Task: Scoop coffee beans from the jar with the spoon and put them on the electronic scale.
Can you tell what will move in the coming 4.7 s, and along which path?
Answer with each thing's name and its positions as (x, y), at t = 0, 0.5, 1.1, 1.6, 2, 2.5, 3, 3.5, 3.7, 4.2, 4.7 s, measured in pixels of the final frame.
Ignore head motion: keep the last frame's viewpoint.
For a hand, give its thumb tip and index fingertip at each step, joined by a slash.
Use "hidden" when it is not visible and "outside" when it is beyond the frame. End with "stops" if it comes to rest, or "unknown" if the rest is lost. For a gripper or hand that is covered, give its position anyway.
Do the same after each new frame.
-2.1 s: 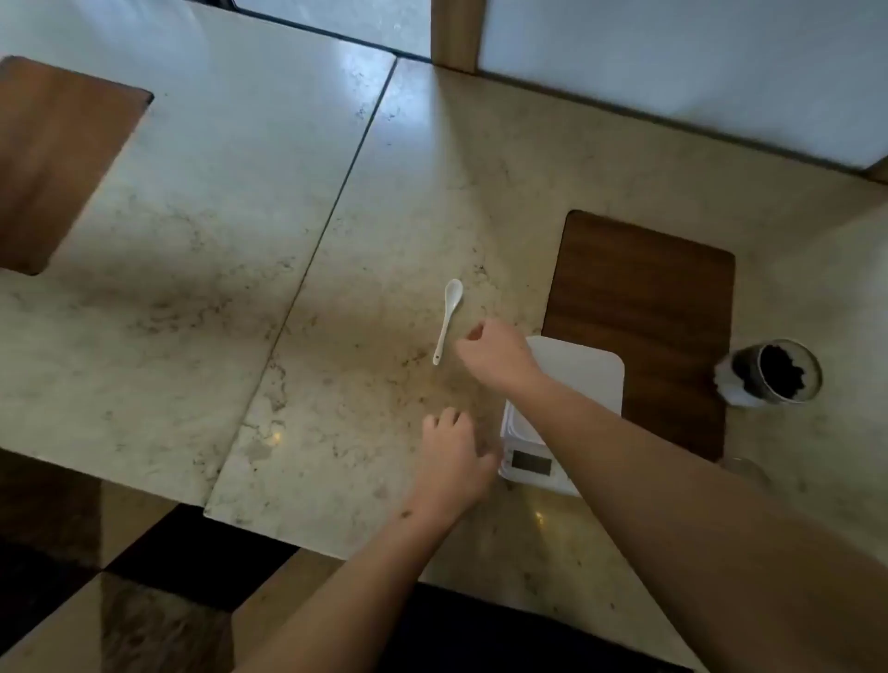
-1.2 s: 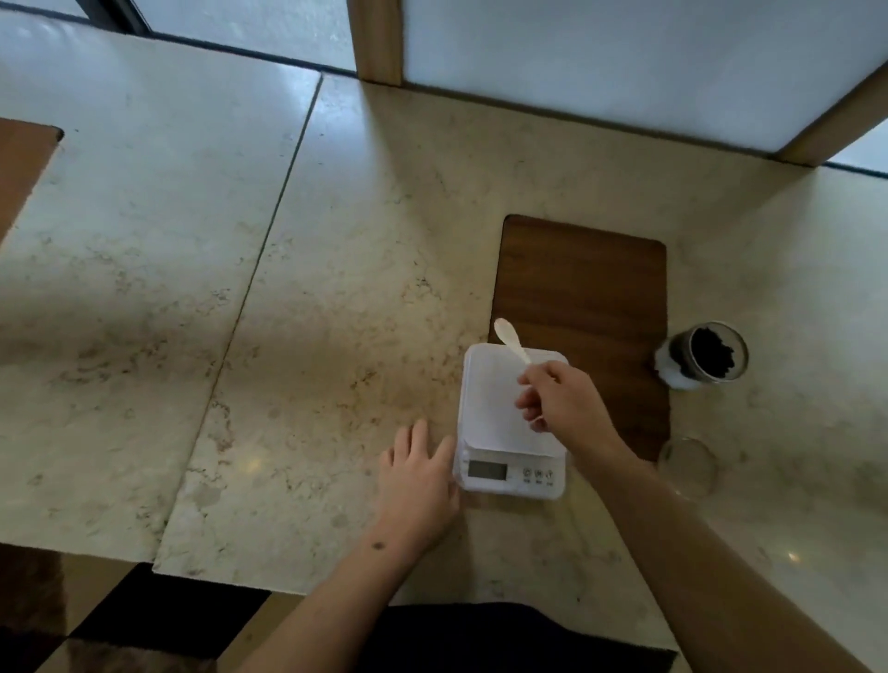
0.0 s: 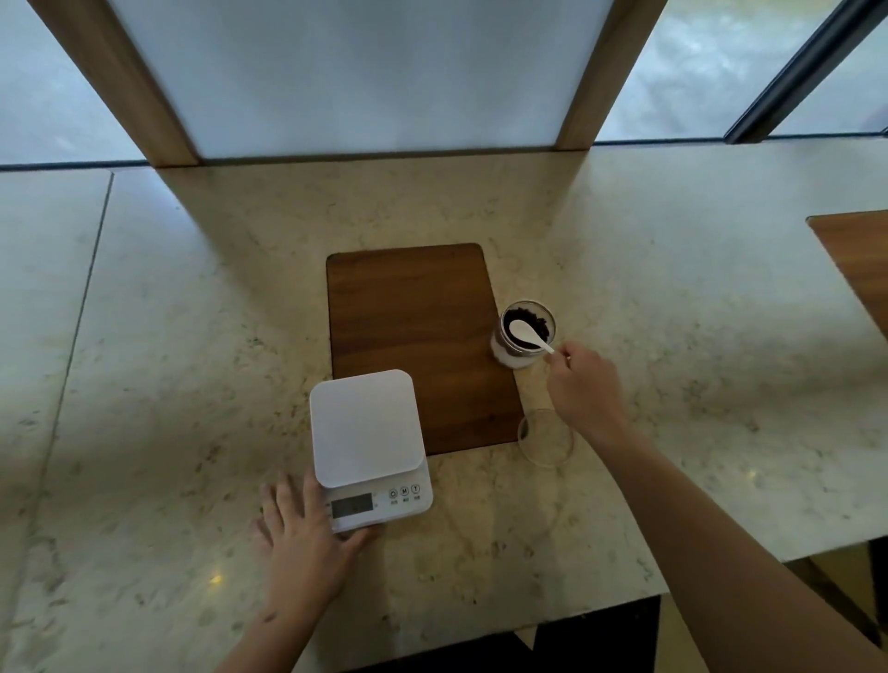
small white spoon: (544, 346) (571, 309) (548, 323) (538, 341) (544, 343) (542, 338) (544, 338) (544, 332) (530, 332) (469, 360) (417, 404)
spoonful of coffee beans: hidden hidden hidden hidden hidden (521, 317) (524, 316) (520, 312) (505, 312) (445, 345) (391, 389)
right hand: (555, 354)/(553, 378) (588, 310)/(587, 319) (568, 317)/(568, 325) (555, 342)/(550, 361) (559, 349)/(546, 364) (565, 353)/(549, 365) (568, 354)/(551, 365) (566, 348)/(547, 358) (554, 347)/(535, 358) (500, 376)/(483, 390) (448, 410)/(433, 428)

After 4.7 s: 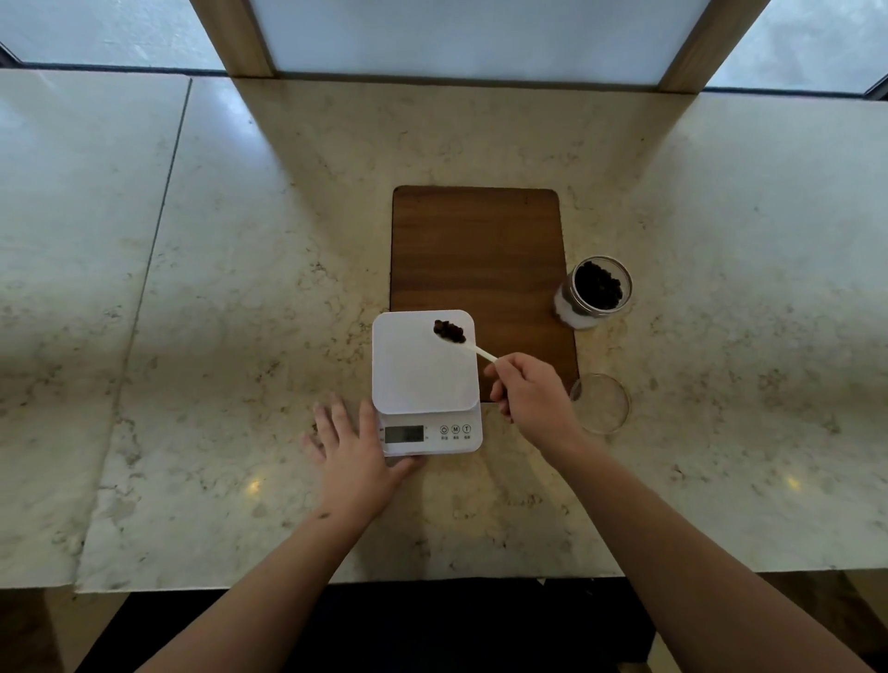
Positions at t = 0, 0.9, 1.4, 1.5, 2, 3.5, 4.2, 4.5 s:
small white spoon: (475, 348) (449, 360) (454, 360) (454, 360) (457, 360) (632, 287) (622, 290) (612, 303)
spoonful of coffee beans: (448, 330) (426, 348) (423, 354) stops
right hand: (505, 360)/(487, 376) (477, 369)/(463, 384) (481, 370)/(470, 384) (481, 372)/(470, 386) (482, 390)/(482, 394) (655, 309)/(640, 321) (655, 307)/(647, 305) (636, 310)/(625, 318)

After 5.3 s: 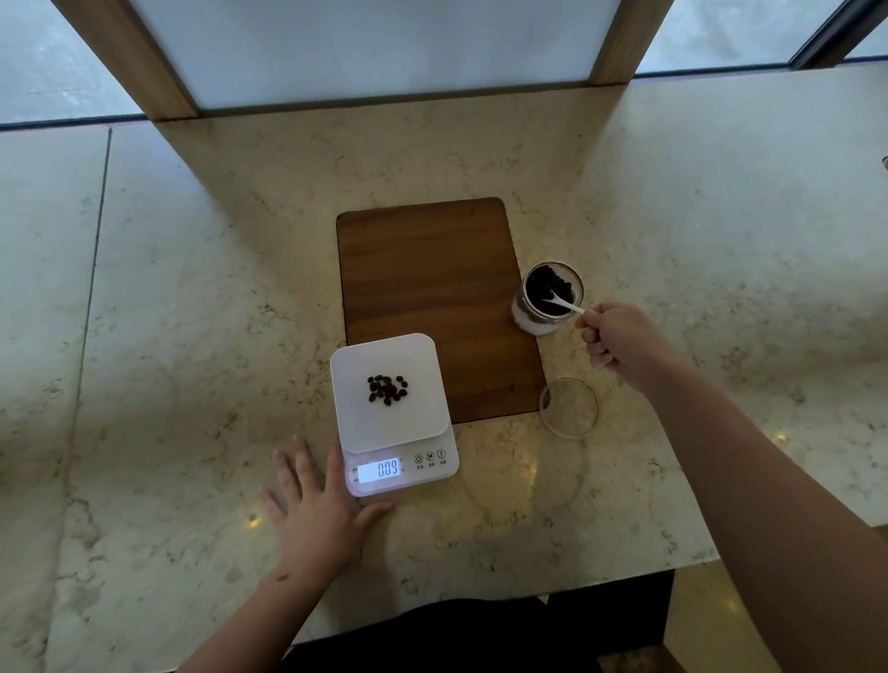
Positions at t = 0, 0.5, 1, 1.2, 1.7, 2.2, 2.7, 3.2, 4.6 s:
small white spoon: (566, 304) (572, 302) (576, 301) (573, 301) (524, 306) (455, 348) (433, 373) (429, 377) (417, 377)
spoonful of coffee beans: hidden (548, 282) (551, 283) (549, 282) (500, 292) (431, 339) (406, 366) (402, 370) (384, 375)
right hand: (588, 320)/(581, 328) (595, 321)/(584, 329) (601, 324)/(588, 332) (598, 321)/(585, 329) (556, 325)/(546, 337) (491, 361)/(480, 378) (464, 378)/(455, 397) (459, 380)/(450, 398) (448, 390)/(449, 404)

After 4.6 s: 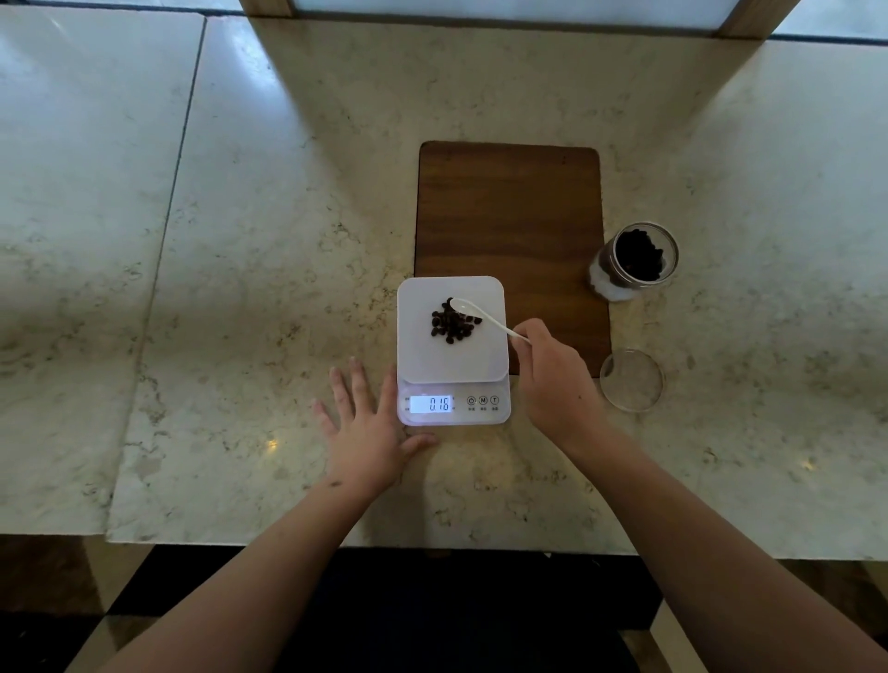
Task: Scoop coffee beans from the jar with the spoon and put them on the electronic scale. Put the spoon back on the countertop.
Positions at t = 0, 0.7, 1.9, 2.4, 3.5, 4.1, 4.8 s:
small white spoon: (488, 318) (496, 326) (644, 259) (541, 287) (365, 312) (312, 271) (302, 285)
left hand: (437, 430)/(388, 364) (438, 429)/(388, 363) (438, 429)/(387, 366) (438, 430)/(389, 366) (416, 434)/(389, 370) (418, 429)/(378, 359) (404, 422)/(376, 366)
right hand: (519, 337)/(515, 352) (522, 347)/(515, 362) (666, 281)/(644, 298) (576, 311)/(552, 323) (365, 335)/(360, 342) (315, 296)/(313, 316) (304, 324)/(316, 343)

